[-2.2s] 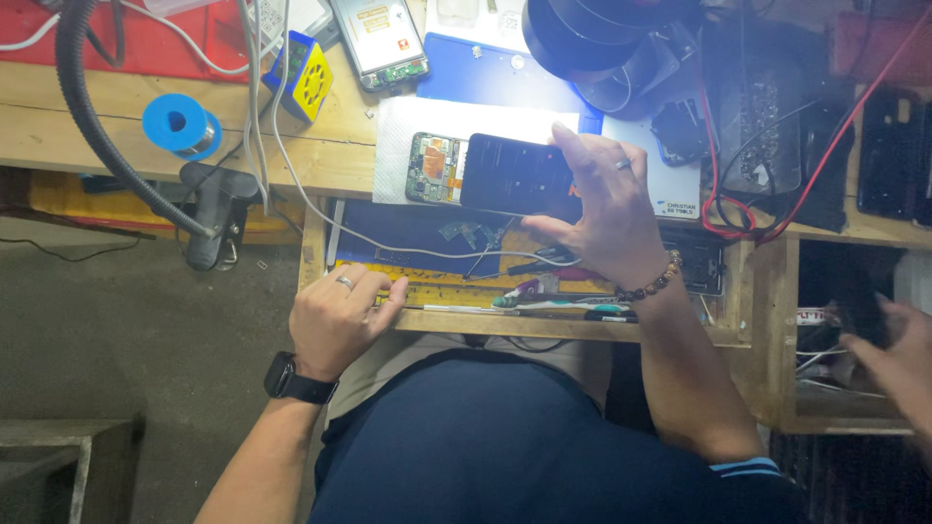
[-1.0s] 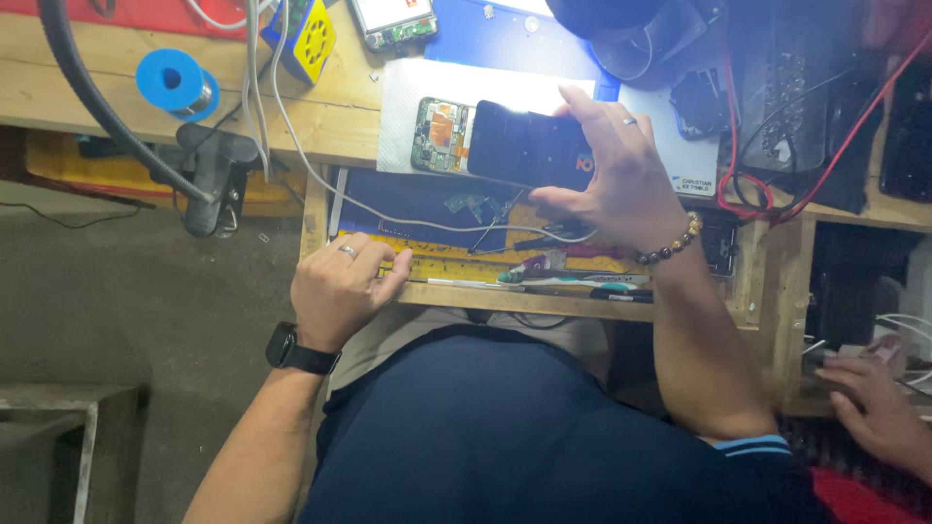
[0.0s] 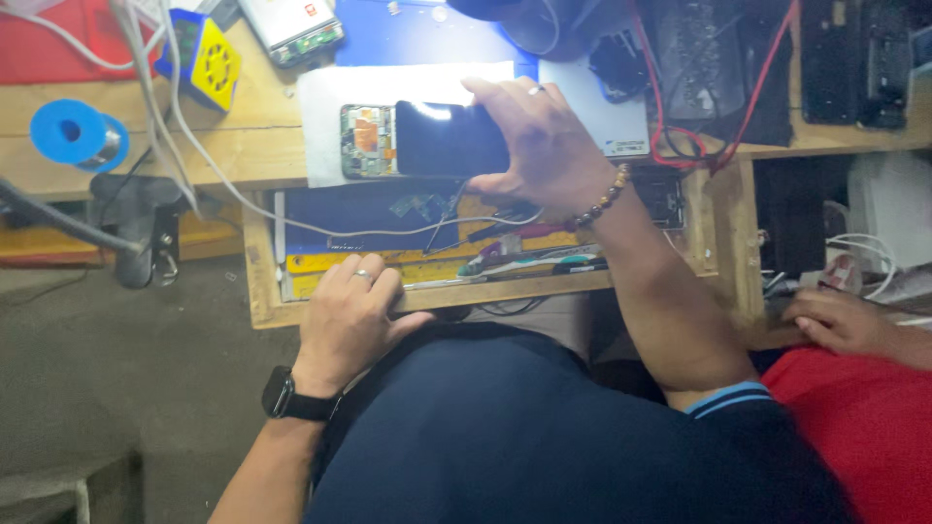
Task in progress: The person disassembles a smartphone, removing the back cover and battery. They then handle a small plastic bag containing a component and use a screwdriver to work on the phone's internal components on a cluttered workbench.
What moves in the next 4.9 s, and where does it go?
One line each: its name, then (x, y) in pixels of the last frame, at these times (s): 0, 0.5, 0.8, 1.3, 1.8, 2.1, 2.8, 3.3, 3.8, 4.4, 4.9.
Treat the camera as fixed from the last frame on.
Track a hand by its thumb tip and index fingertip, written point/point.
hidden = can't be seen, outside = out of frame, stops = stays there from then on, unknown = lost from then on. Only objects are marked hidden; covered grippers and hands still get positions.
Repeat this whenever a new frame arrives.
black phone display panel: (454, 140) (455, 138) (459, 135) (490, 115) (440, 144) (439, 149) (442, 150) (457, 142) (461, 142) (448, 145) (456, 146)
phone body with exposed circuit board: (370, 141) (370, 141) (370, 141) (388, 108) (352, 137) stops
left hand: (427, 322)/(388, 298) (429, 318)/(390, 294) (429, 328)/(387, 303) (418, 342)/(379, 316) (516, 332)/(519, 253) (704, 268)/(767, 166) (412, 256)/(407, 205) (407, 301)/(397, 273) (432, 359)/(397, 336) (432, 355)/(412, 329) (433, 352)/(414, 318)
right hand: (474, 186)/(465, 82) (480, 180)/(475, 80) (483, 180)/(481, 80) (493, 172)/(500, 63) (465, 192)/(469, 95) (464, 196)/(467, 98) (464, 195)/(474, 91) (465, 192)/(462, 96) (462, 193)/(464, 105) (455, 199)/(462, 100) (498, 157)/(528, 90)

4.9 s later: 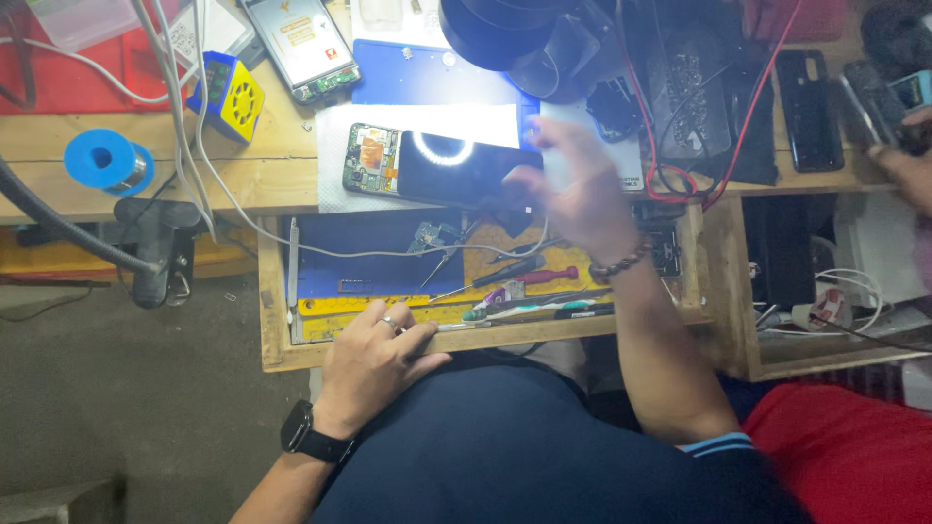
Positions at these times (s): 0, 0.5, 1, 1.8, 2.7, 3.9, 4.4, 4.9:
gray and black phone back housing: (612, 100) (612, 100) (611, 92) (612, 106) (608, 131) (601, 166) stops
right hand: (509, 180)/(537, 121) (590, 126)/(638, 98) (577, 115)/(633, 90) (586, 159)/(653, 132) (638, 176)/(637, 175) (661, 181)/(645, 178) (656, 189)/(641, 182) (635, 204)/(623, 205)

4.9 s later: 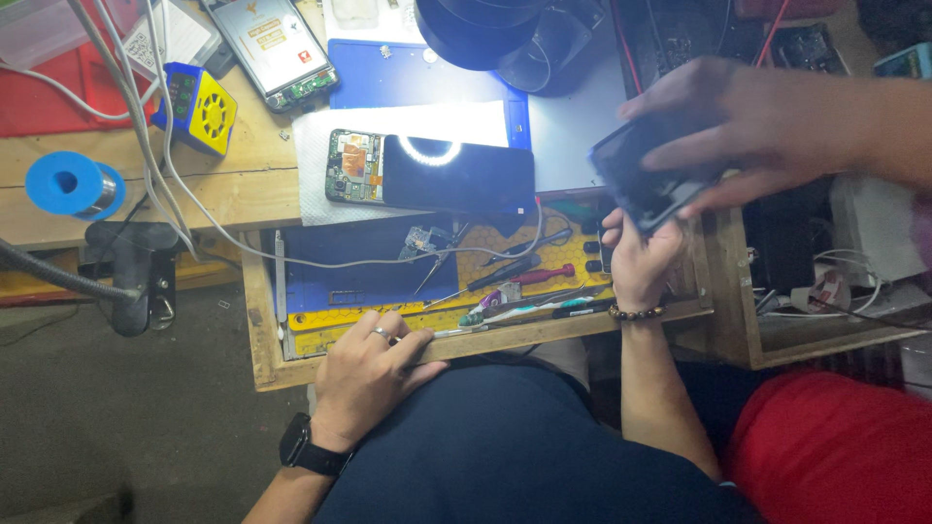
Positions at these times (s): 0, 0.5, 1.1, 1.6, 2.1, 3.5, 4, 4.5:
left hand: (441, 367)/(424, 336) (441, 368)/(422, 338) (442, 370)/(423, 339) (435, 337)/(414, 299) (373, 226)/(356, 170) (381, 224)/(360, 165) (384, 224)/(358, 164) (429, 224)/(425, 118)
right hand: (632, 202)/(619, 203) (613, 206)/(603, 204) (588, 209)/(590, 205) (577, 206)/(583, 190) (487, 228)/(505, 131) (485, 224)/(497, 132) (482, 225)/(496, 127) (479, 230)/(494, 130)

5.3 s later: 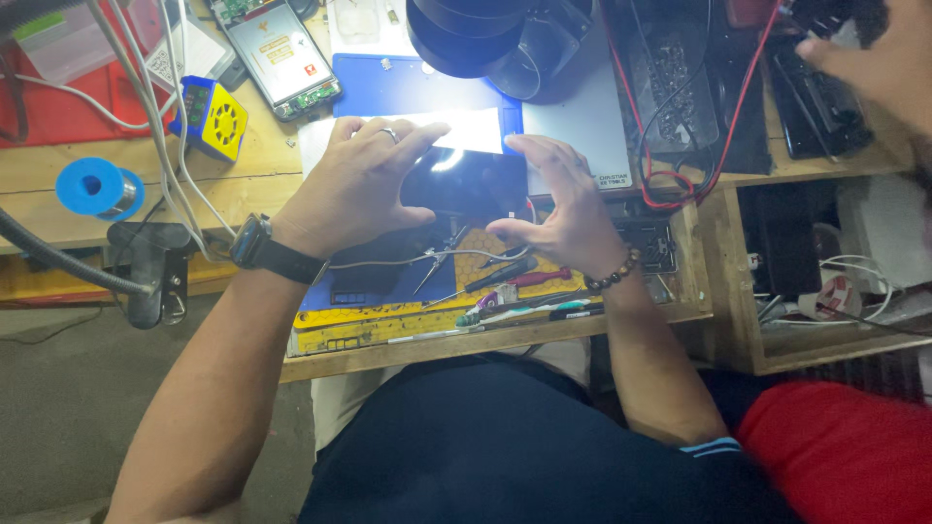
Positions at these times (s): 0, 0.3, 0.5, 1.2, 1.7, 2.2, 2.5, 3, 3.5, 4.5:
gray and black phone back housing: hidden hidden hidden (575, 139) (575, 139) (585, 150) (593, 154) (597, 132) (598, 121) (598, 121)
left hand: (431, 218)/(444, 128) (430, 216)/(446, 129) (429, 215)/(445, 128) (426, 215)/(443, 127) (427, 212)/(442, 126) (427, 214)/(443, 128) (428, 212)/(443, 127) (433, 212)/(449, 127) (435, 222)/(458, 125) (330, 300)/(315, 323)
right hand: (487, 234)/(511, 140) (515, 235)/(545, 161) (517, 237)/(547, 179) (488, 252)/(502, 220) (528, 228)/(535, 213) (591, 215)/(641, 148) (591, 219)/(645, 166) (555, 194)/(637, 155) (540, 222)/(565, 196) (486, 293)/(490, 281)

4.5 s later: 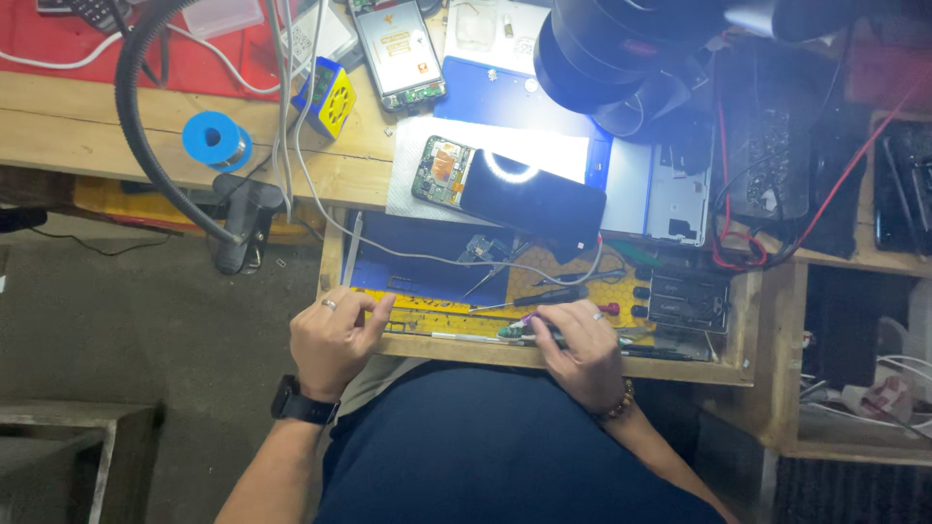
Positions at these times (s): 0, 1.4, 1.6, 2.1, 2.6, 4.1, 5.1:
left hand: (390, 296)/(372, 314) (387, 299)/(369, 314) (385, 299)/(366, 316) (390, 296)/(370, 313) (394, 317)/(368, 329) (443, 210)/(399, 140) (433, 201)/(416, 151)
right hand: (534, 323)/(540, 312) (575, 318)/(585, 309) (574, 318)/(583, 311) (577, 312)/(581, 309) (580, 298)/(588, 294) (506, 310)/(507, 298) (499, 304)/(499, 294)

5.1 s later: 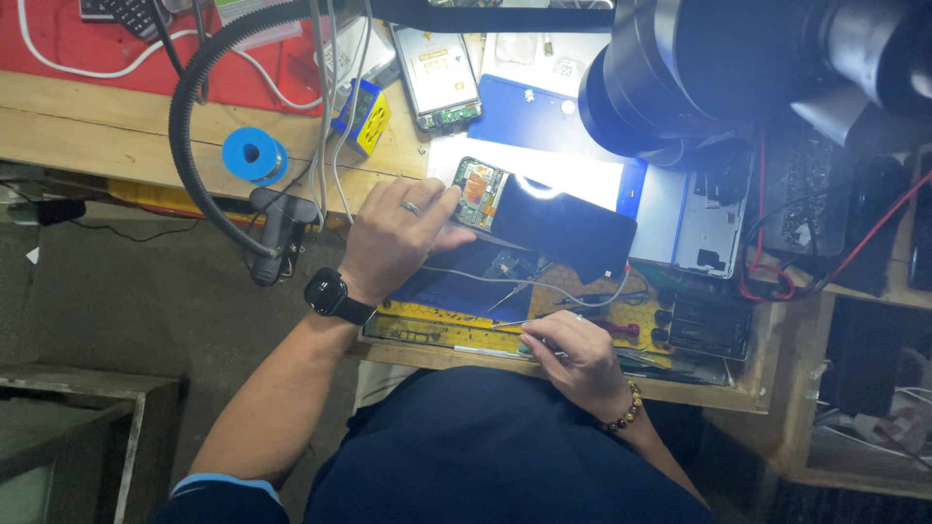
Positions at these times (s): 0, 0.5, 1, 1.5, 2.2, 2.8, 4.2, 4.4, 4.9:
black phone display panel: (564, 224) (564, 224) (566, 235) (568, 236) (572, 226) (580, 218) (601, 219) stops
left hand: (467, 237)/(454, 191) (497, 248)/(481, 184) (534, 275)/(578, 186) (535, 263)/(585, 189) (537, 262)/(570, 171) (544, 260)/(567, 178) (566, 266)/(593, 171) (570, 266)/(594, 169) (570, 265)/(589, 179)
right hand: (526, 337)/(527, 329) (542, 337)/(543, 328) (583, 321)/(586, 313) (631, 303)/(638, 295) (644, 302)/(643, 295) (635, 306)/(638, 298) (592, 262)/(597, 267) (588, 258)/(594, 259) (589, 258)/(592, 259)

